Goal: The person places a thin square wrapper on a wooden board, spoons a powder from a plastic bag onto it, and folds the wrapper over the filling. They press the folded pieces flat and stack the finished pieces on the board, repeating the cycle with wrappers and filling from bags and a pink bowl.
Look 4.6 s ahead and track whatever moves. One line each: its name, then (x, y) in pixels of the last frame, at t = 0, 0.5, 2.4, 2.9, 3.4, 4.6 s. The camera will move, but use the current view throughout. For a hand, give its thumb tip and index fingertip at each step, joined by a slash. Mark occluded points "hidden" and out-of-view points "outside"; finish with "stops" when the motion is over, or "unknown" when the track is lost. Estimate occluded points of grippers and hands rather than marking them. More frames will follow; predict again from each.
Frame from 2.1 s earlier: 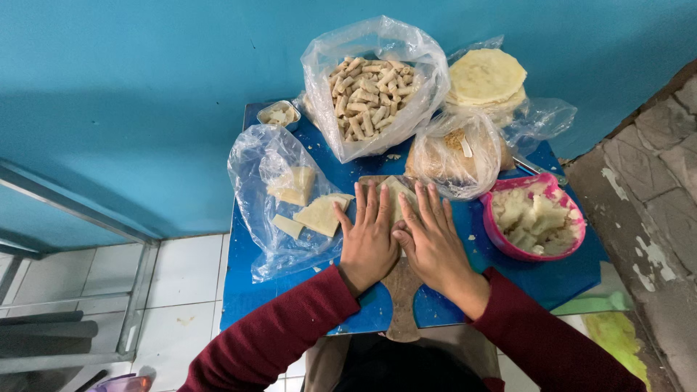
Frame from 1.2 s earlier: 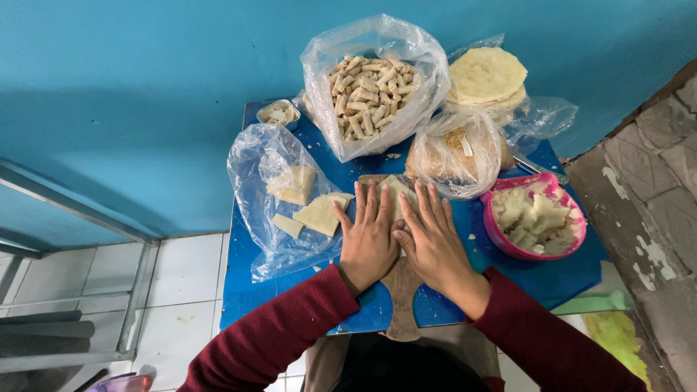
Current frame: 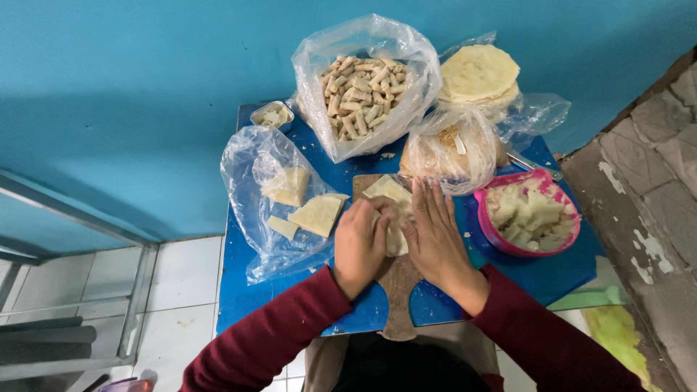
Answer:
white plastic spoon: (460, 144) (460, 144) hidden hidden (473, 135) (475, 129)
left hand: (387, 216)/(387, 206) (486, 383)/(515, 373) (455, 360)/(495, 340) unknown
right hand: (403, 222)/(418, 180) (395, 226)/(410, 183) (453, 155)/(454, 130) (453, 155)/(457, 131) (473, 141)/(471, 128) (502, 125)/(495, 121)

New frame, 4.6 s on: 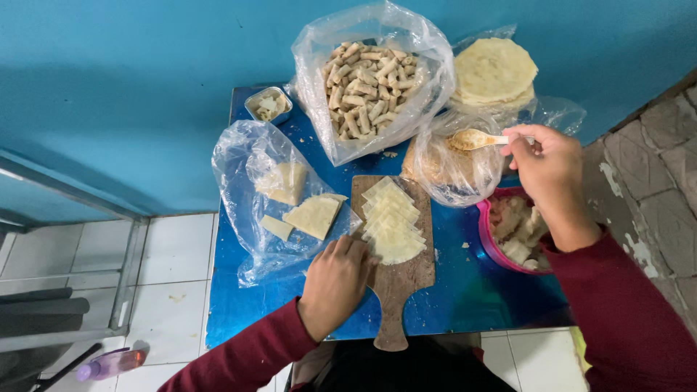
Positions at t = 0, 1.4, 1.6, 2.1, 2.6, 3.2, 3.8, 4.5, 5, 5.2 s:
white plastic spoon: (485, 139) (415, 236) (413, 237) (429, 232) (469, 166) stops
left hand: (374, 259)/(363, 255) (375, 250)/(368, 238) (375, 249)/(370, 237) (377, 250)/(374, 236) (383, 242)/(378, 232) (386, 249)/(386, 228) (385, 260)/(391, 243) (390, 252)/(386, 241) (384, 249)/(386, 241) (384, 256)/(384, 241)
right hand: (514, 136)/(506, 131) (447, 244)/(439, 235) (446, 248)/(438, 238) (463, 240)/(456, 227) (464, 192)/(467, 173) (412, 248)/(416, 241) (413, 254)/(406, 241) (407, 247)/(407, 243) (403, 244)/(400, 237) (403, 251)/(399, 242)

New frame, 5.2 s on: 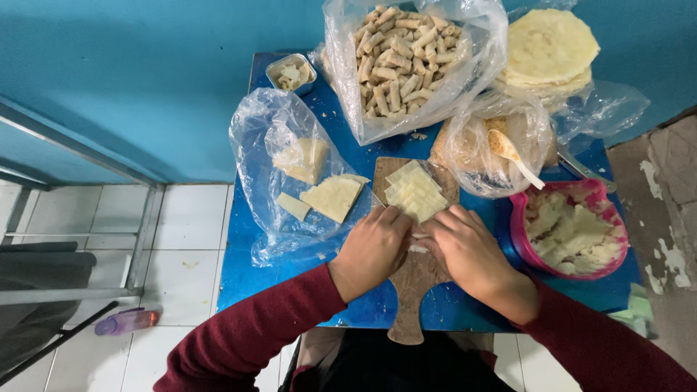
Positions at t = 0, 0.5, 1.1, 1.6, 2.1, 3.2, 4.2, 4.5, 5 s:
white plastic spoon: (515, 157) (515, 157) (515, 157) (515, 157) (515, 157) (511, 154) (523, 167) (447, 216) (450, 213)
thin pale pastry wrapper: (417, 233) (416, 221) (411, 216) (408, 214) hidden hidden hidden hidden hidden
left hand: (406, 245)/(406, 229) (402, 233)/(406, 227) (405, 228)/(399, 222) (398, 226)/(400, 207) (397, 224)/(393, 213) (403, 226)/(393, 216) (403, 226)/(389, 218) (399, 230)/(387, 221) (397, 229)/(389, 222)
right hand: (426, 242)/(423, 232) (427, 229)/(423, 224) (425, 224)/(421, 217) (424, 227)/(413, 213) (422, 188)/(425, 176) (510, 170)/(519, 151) (547, 179)/(538, 170) (474, 227)/(464, 215) (481, 227)/(473, 213)

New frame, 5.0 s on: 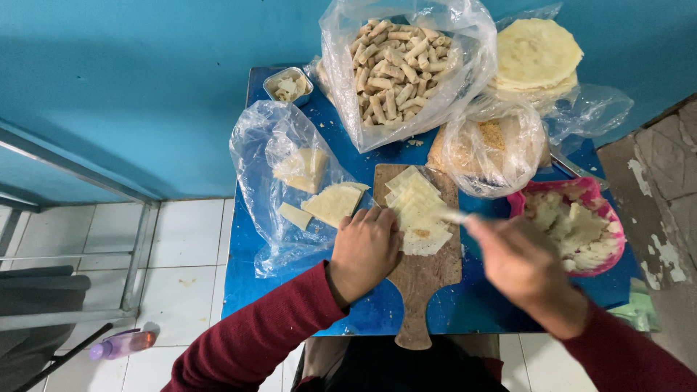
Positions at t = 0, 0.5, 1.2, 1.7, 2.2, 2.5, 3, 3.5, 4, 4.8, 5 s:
white plastic spoon: (451, 216) (504, 143) (471, 210) (444, 227) (514, 154) stops
thin pale pastry wrapper: (424, 237) (424, 237) (424, 237) (427, 238) (431, 238) (427, 238) (426, 241) (425, 241) (423, 230) (418, 222) (417, 220)
left hand: (399, 234)/(391, 227) (401, 233)/(397, 227) (402, 239)/(399, 221) (403, 237)/(398, 220) (412, 233)/(409, 221) (411, 234)/(412, 221) (414, 241)/(416, 223) (417, 248)/(415, 233) (416, 234)/(411, 224) (408, 229)/(409, 224) (407, 231)/(411, 223)
right hand: (482, 227)/(474, 214) (516, 137)/(512, 144) (494, 212)/(487, 202) (470, 236)/(464, 226) (524, 164)/(526, 148) (449, 234)/(454, 224) (443, 242)/(438, 233) (435, 250)/(433, 237) (431, 234)/(436, 230) (425, 228)/(427, 221) (427, 227)/(426, 221)

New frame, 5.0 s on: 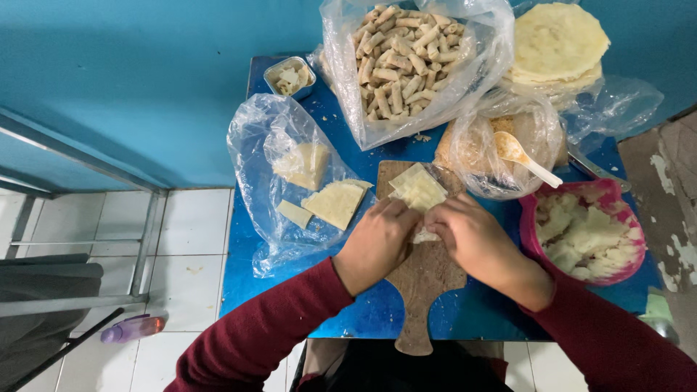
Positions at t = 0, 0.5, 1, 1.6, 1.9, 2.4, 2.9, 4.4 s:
white plastic spoon: (526, 159) (526, 159) (526, 159) (526, 159) (526, 159) (527, 155) (527, 150) (454, 213)
thin pale pastry wrapper: (420, 223) (422, 219) (421, 213) (414, 198) hidden hidden hidden hidden
left hand: (411, 233)/(415, 224) (412, 229)/(413, 220) (410, 225)/(411, 216) (408, 228)/(398, 204) (408, 227)/(399, 207) (406, 226)/(396, 216) (407, 226)/(398, 215) (406, 226)/(393, 222)
right hand: (431, 229)/(431, 223) (431, 223)/(430, 217) (438, 221)/(428, 213) (424, 211)/(423, 192) (425, 198)/(429, 188) (473, 129)/(488, 94) (522, 161)/(531, 146) (473, 212)/(468, 205)

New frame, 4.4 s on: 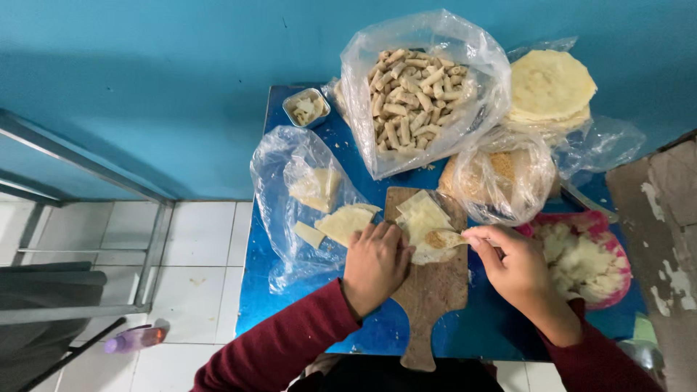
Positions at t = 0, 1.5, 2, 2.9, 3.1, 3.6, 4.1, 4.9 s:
white plastic spoon: (455, 237) (446, 238) (446, 244) (509, 193) stops
left hand: (411, 249)/(399, 245) (406, 245)/(405, 235) (411, 256)/(413, 243) (413, 242)/(412, 228) (413, 242)/(415, 229) (419, 250)/(419, 232) (412, 258)/(423, 241) (419, 241)/(418, 230)
right hand: (473, 238)/(469, 231) (470, 249)/(463, 241) (470, 266)/(460, 256) (461, 240)/(462, 233) (444, 253)/(447, 246) (445, 244)/(446, 235) (437, 254)/(436, 241) (433, 248)/(436, 241)

